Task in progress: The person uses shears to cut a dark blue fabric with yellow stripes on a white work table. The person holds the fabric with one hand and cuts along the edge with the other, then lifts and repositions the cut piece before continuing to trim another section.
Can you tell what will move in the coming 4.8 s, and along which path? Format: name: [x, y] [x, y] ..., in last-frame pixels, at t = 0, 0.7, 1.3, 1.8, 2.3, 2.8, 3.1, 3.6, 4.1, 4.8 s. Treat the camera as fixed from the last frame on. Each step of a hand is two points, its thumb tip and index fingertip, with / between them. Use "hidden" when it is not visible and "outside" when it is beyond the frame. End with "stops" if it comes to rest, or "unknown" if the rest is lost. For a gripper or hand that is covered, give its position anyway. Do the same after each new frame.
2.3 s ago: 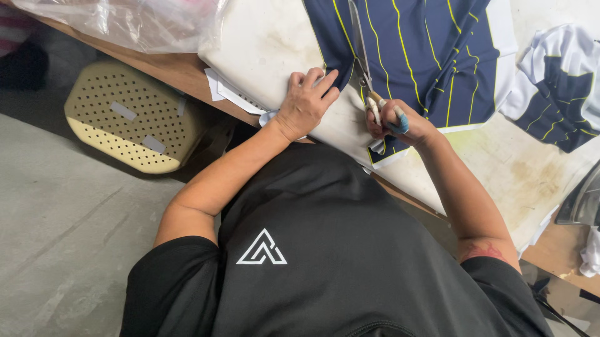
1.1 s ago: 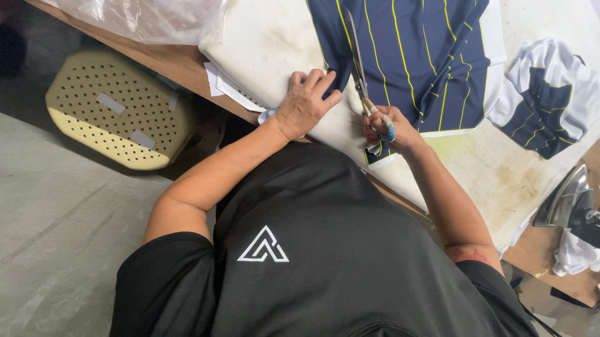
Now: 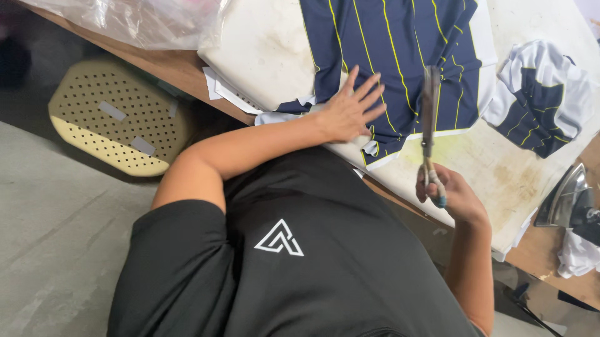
large metal shears: [427, 145] [369, 104] [350, 57] [347, 58] [348, 65] [346, 67] [345, 69] [386, 124] [459, 121] [366, 103]
large navy fabric panel with yellow stripes: [408, 62] [408, 53] [408, 53] [408, 53] [408, 53] [408, 53] [408, 53] [408, 53] [414, 6] outside
narrow navy fabric strip: [326, 70] [328, 70] [328, 58] [326, 60] [328, 65] [325, 64] [324, 60] [318, 21] [318, 36] [319, 24]
left hand: [372, 135]/[384, 107] [319, 100]/[327, 94] [318, 93]/[328, 86] [318, 95]/[326, 89] [321, 96]/[326, 92] [319, 95]/[325, 90] [319, 95]/[323, 91] [331, 79]/[331, 71] [384, 130]/[406, 93] [316, 84]/[320, 61]
right hand: [429, 189]/[417, 183] [392, 132]/[381, 141] [362, 82]/[356, 96] [357, 78]/[351, 98] [355, 85]/[355, 105] [350, 88]/[354, 105] [348, 93]/[351, 107] [403, 162]/[400, 163] [442, 164]/[425, 152] [375, 137]/[368, 144]

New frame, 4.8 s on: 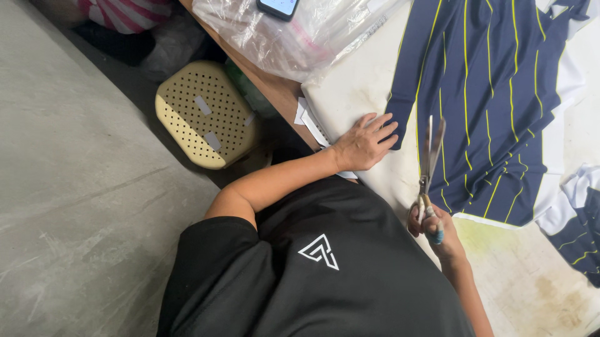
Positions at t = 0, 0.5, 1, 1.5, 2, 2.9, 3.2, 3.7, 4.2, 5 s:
large metal shears: [424, 183] [419, 170] [425, 129] [415, 117] [409, 112] [412, 109] [410, 108] [408, 109] [418, 108] [419, 102]
narrow navy fabric strip: [401, 108] [396, 116] [405, 95] [398, 86] [391, 94] [394, 90] [390, 91] [384, 104] [388, 119] [388, 121]
left hand: [385, 153]/[394, 136] [389, 154]/[397, 140] [390, 148]/[400, 133] [384, 140]/[392, 121] [401, 49]/[421, 23] [400, 56]/[401, 16] [399, 56]/[401, 16] [396, 65]/[396, 21] [390, 103]/[388, 58] [390, 105]/[388, 61]
right hand: [425, 215]/[414, 218] [437, 202]/[413, 203] [440, 158]/[422, 164] [434, 144]/[422, 159] [426, 135]/[415, 153] [428, 132]/[418, 152] [427, 132]/[415, 150] [420, 124]/[398, 141] [429, 124]/[409, 142] [427, 111]/[413, 136]

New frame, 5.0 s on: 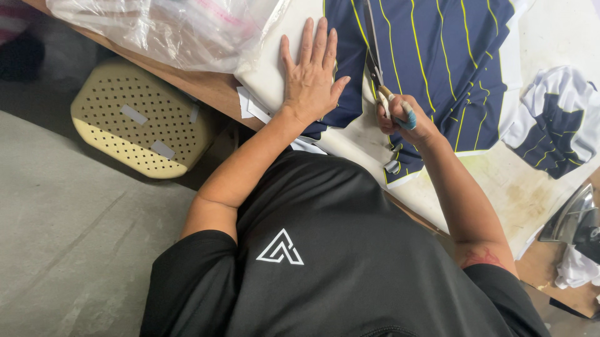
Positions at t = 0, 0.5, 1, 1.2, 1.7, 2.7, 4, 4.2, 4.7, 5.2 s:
large metal shears: [377, 77] [377, 78] [376, 82] [375, 80] [371, 85] [461, 202] [398, 178] [394, 167] [386, 140] [383, 138]
large navy fabric panel with yellow stripes: [437, 67] [437, 67] [437, 67] [437, 67] [437, 67] [439, 96] [436, 108] stops
narrow navy fabric strip: [349, 94] [349, 95] [349, 93] [349, 94] [349, 87] [343, 93] [350, 118] [351, 122] [354, 117] [356, 116]
left hand: [347, 80]/[332, 30] [348, 79]/[333, 30] [348, 80]/[333, 31] [348, 77]/[332, 27] [343, 75]/[327, 23] [423, 141]/[438, 104] unknown
right hand: [389, 89]/[379, 113] [386, 95]/[382, 114] [380, 100]/[383, 116] [377, 105]/[381, 112] [382, 115]/[377, 122] [453, 247]/[442, 229] [418, 205]/[404, 210] [413, 191]/[400, 199] [399, 167]/[394, 173] [394, 162]/[392, 170]

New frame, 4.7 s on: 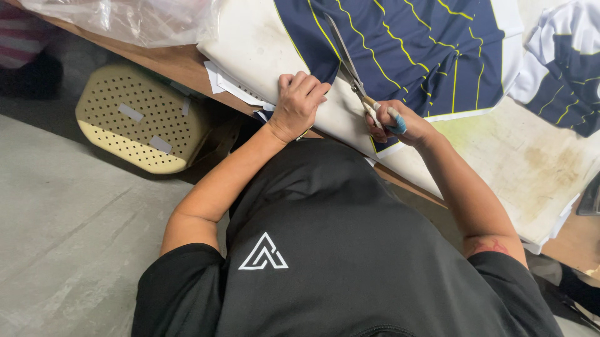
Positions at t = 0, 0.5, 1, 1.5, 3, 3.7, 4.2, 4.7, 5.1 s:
large metal shears: [357, 86] [354, 84] [353, 86] [352, 90] [453, 144] [364, 113] [363, 98] [350, 76] [350, 77]
large navy fabric panel with yellow stripes: [417, 49] [417, 49] [417, 49] [417, 49] [417, 55] [412, 57] [413, 41] [403, 30] [403, 30]
narrow navy fabric strip: [321, 66] [321, 64] [321, 66] [320, 66] [314, 81] [320, 66] [321, 68] [315, 55] [315, 56]
left hand: [323, 98]/[329, 87] [323, 96]/[331, 86] [325, 98]/[331, 88] [325, 99]/[331, 88] [378, 131]/[393, 99] [320, 93]/[326, 81] [326, 83]/[315, 44] [322, 95]/[325, 83] [321, 93]/[325, 83]
right hand: [374, 114]/[373, 125] [368, 109]/[370, 121] [366, 114]/[367, 124] [364, 120]/[369, 125] [451, 193]/[434, 176] [383, 137]/[380, 149] [385, 121]/[380, 134] [375, 105]/[369, 112] [366, 107]/[368, 112]

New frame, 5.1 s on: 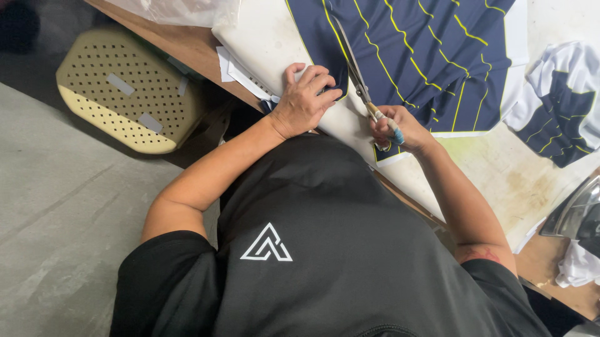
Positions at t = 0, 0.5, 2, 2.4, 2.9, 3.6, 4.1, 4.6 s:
large metal shears: [363, 92] [360, 96] [350, 71] [350, 72] [352, 78] [344, 54] [342, 53] [342, 47]
left hand: [332, 104]/[339, 95] [326, 105]/[335, 99] [320, 107]/[329, 104] stops
right hand: [375, 125]/[375, 127] [367, 133]/[374, 129] [371, 104]/[360, 112] [370, 104]/[365, 111] [369, 105]/[367, 117] [365, 83]/[354, 99] [362, 82]/[358, 97] [368, 72]/[355, 91]

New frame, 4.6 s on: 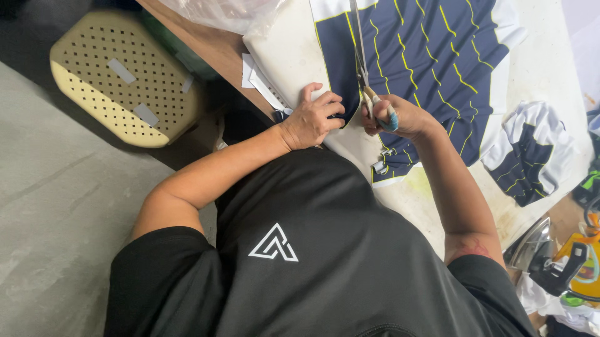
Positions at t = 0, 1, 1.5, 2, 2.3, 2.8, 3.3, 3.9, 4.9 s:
large metal shears: [362, 76] [362, 76] [363, 55] [364, 62] [363, 66] [362, 65] [362, 49] [365, 52] [382, 68]
narrow navy fabric strip: [343, 80] [344, 80] [346, 78] [347, 78] [346, 79] [346, 80] [346, 79] [347, 86] [336, 101]
left hand: [330, 127]/[339, 126] [330, 127]/[337, 129] [332, 128]/[340, 128] [332, 128]/[340, 128] [332, 128]/[340, 128] [332, 131]/[340, 129] [332, 130]/[340, 130] [331, 138]/[337, 140] [337, 88]/[324, 48]
right hand: [386, 103]/[365, 117] [367, 103]/[367, 119] [381, 83]/[370, 100] [376, 94]/[373, 104] [368, 100]/[370, 106] [366, 91]/[372, 105] [375, 80]/[369, 96] [375, 80]/[370, 93] [384, 107]/[385, 110]

